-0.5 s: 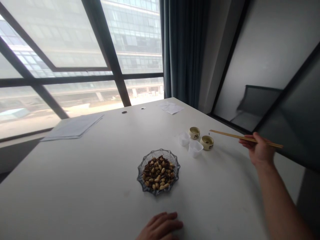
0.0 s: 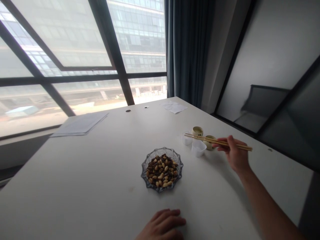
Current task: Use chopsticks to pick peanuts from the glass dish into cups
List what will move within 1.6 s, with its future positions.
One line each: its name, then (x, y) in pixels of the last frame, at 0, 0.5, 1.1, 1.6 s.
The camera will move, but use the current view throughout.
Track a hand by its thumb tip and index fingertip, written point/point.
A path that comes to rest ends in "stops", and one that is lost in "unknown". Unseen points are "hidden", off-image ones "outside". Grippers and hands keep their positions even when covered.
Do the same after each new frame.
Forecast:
pair of wooden chopsticks: (218, 142) (189, 160) (186, 162) (187, 162)
right hand: (227, 135)/(219, 140) (188, 156)/(184, 160) (185, 162)/(180, 165) (186, 160)/(181, 162)

